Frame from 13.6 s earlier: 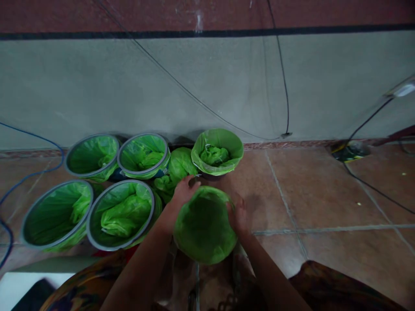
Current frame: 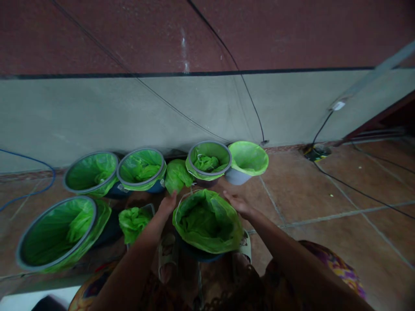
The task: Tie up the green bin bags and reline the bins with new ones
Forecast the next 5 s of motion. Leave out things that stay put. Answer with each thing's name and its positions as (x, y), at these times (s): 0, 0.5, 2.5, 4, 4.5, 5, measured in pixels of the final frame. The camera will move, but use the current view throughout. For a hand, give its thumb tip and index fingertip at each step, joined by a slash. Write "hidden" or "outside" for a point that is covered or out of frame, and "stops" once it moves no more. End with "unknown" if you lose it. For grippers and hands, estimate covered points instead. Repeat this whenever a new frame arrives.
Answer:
green bin bag with white drawstring: (207, 221) (206, 220) (210, 215) (209, 230) (211, 228) (207, 227)
left hand: (177, 193)/(180, 201) (181, 205)/(182, 203) (190, 228)/(184, 222) (187, 219)/(188, 222) (174, 196)/(181, 194) (184, 204)/(176, 195)
right hand: (222, 192)/(221, 202) (215, 195)/(214, 193) (232, 194)/(232, 188) unknown

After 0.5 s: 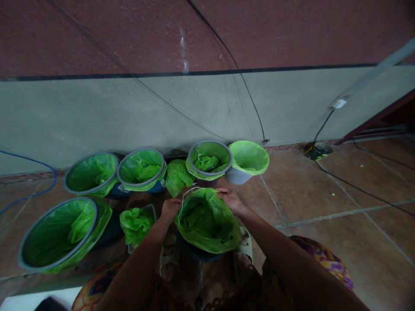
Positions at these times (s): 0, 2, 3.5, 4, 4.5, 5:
green bin bag with white drawstring: (207, 220) (211, 214) (210, 230) (212, 228) (208, 227) (212, 229)
left hand: (182, 205)/(183, 203) (191, 228)/(185, 222) (188, 219)/(189, 222) (175, 196)/(182, 194) (185, 204)/(177, 196) (203, 202)/(201, 191)
right hand: (216, 195)/(214, 193) (233, 194)/(233, 187) unknown

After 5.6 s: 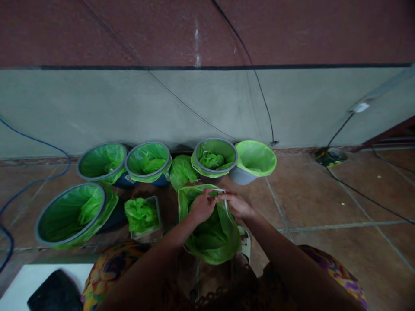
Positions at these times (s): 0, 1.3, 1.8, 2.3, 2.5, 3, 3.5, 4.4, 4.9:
left hand: (214, 200)/(214, 191) (189, 233)/(184, 240) (192, 224)/(191, 231) (198, 212)/(201, 217) (201, 216)/(203, 217) (195, 220)/(196, 208) (193, 214)/(193, 200) (215, 205)/(218, 208) (213, 200)/(216, 210)
right hand: (217, 198)/(215, 193) (218, 201)/(216, 200) (202, 236)/(198, 234) (200, 221)/(202, 223) (202, 221)/(205, 226) (206, 209)/(208, 218) (205, 206)/(206, 213) (227, 204)/(216, 197) (218, 201)/(217, 194)

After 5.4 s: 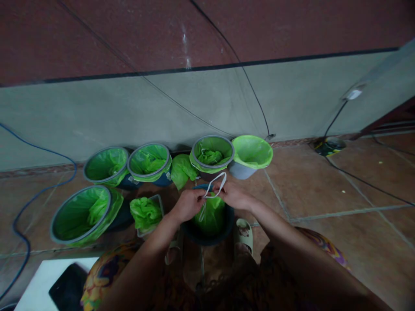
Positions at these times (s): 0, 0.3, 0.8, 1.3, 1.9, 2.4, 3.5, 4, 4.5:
left hand: (207, 200)/(211, 201) (206, 198)/(212, 198) (203, 193)/(206, 192) (199, 188)/(195, 197) (211, 195)/(210, 198) (205, 194)/(203, 193) (207, 195)/(206, 197) (202, 201)/(202, 203) (210, 208)/(210, 194)
right hand: (214, 195)/(212, 199) (208, 196)/(203, 197) (210, 189)/(207, 192) (216, 188)/(218, 196) (206, 187)/(208, 195) (205, 196)/(208, 200) (208, 193)/(209, 199) (214, 208)/(204, 190) (202, 195)/(203, 197)

